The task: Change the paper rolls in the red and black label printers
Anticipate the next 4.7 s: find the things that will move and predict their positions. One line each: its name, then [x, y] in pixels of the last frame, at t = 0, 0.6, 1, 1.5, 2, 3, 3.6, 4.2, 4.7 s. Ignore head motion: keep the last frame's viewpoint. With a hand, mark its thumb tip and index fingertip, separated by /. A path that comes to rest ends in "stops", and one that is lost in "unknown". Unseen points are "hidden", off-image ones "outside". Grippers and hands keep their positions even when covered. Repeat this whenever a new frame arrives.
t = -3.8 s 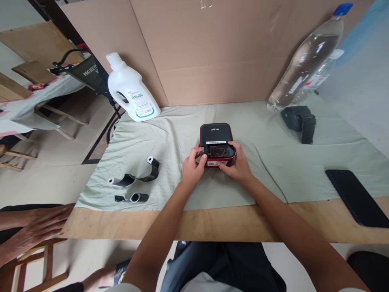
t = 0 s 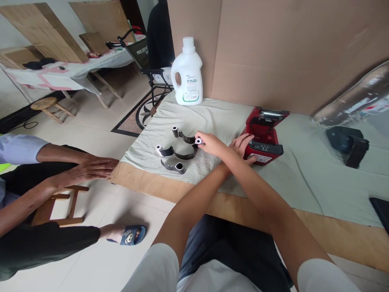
black paper roll with white core: [198, 144] [230, 141] [249, 144] [262, 141] [267, 140] [277, 151] stops
left hand: [257, 160]/[253, 136] [251, 155]/[251, 150] [256, 149]/[248, 130] [257, 149]/[255, 133] [261, 162]/[269, 161] [263, 158]/[269, 147] [252, 154]/[253, 137] stops
right hand: [200, 145]/[195, 142] [236, 140]/[231, 130] [253, 139]/[253, 132] [263, 137]/[257, 132] [260, 137]/[252, 131] [281, 137]/[274, 128] [278, 141]/[275, 129] [284, 139]/[275, 130] [279, 141]/[276, 130]

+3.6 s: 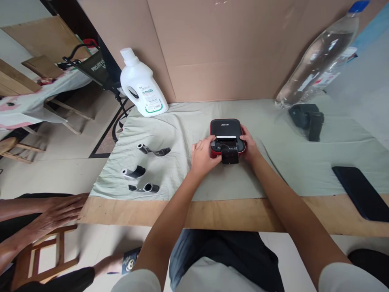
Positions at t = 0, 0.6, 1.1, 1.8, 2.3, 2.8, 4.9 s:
red and black label printer: [227, 138] [227, 139] [227, 139] [226, 140] [218, 139] [156, 112] [158, 116]
left hand: [218, 154]/[216, 137] [218, 155]/[216, 137] [219, 155]/[215, 139] [221, 156]/[210, 134] [212, 153]/[208, 132] [151, 127]/[150, 112] [199, 200]/[204, 183]
right hand: [239, 135]/[236, 123] [242, 134]/[236, 124] [240, 135]/[237, 124] [243, 137]/[236, 131] [219, 156]/[225, 133] [154, 126]/[160, 105] [289, 121]/[313, 115]

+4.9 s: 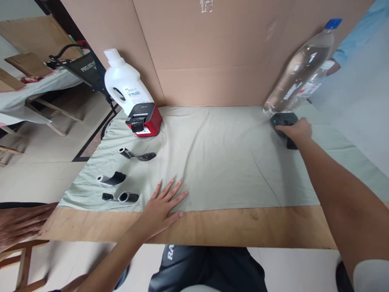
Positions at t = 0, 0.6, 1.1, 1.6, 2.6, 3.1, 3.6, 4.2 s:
small black label printer: [286, 126] [219, 144] [214, 147] stops
left hand: [182, 210]/[188, 192] [182, 211]/[188, 193] [181, 213]/[187, 194] [192, 146]/[192, 138] [204, 146]/[206, 137] [204, 145]/[206, 138] [203, 145]/[207, 139] [204, 144]/[207, 132]
right hand: [276, 128]/[298, 123] [209, 150]/[227, 137] [200, 150]/[228, 135] [226, 143]/[225, 135] [224, 136]/[220, 133] [223, 138]/[222, 132] [224, 139]/[226, 129] [223, 139]/[225, 129]

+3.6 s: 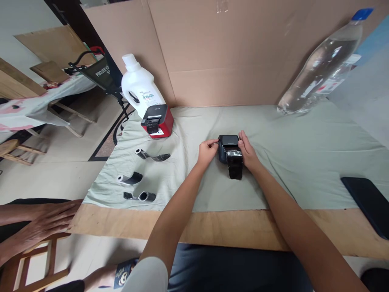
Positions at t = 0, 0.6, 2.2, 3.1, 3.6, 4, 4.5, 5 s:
black paper roll with long tail: [235, 164] [235, 164] [139, 165] [147, 169] stops
black paper roll with white core: [143, 196] [143, 196] [143, 196] [138, 194] [171, 160] [218, 141] [227, 143] [225, 143]
left hand: [216, 146]/[220, 140] [216, 145]/[219, 133] [219, 171]/[221, 154] [216, 170]/[221, 154] [212, 165]/[216, 162] [213, 170]/[220, 157] [224, 162]/[225, 148] [228, 161]/[228, 149]
right hand: [238, 140]/[240, 129] [238, 140]/[238, 129] [137, 160]/[133, 155] [140, 199]/[147, 199] [175, 163]/[171, 157] [222, 138]/[223, 137] [228, 138]/[223, 139] [228, 140]/[222, 137]

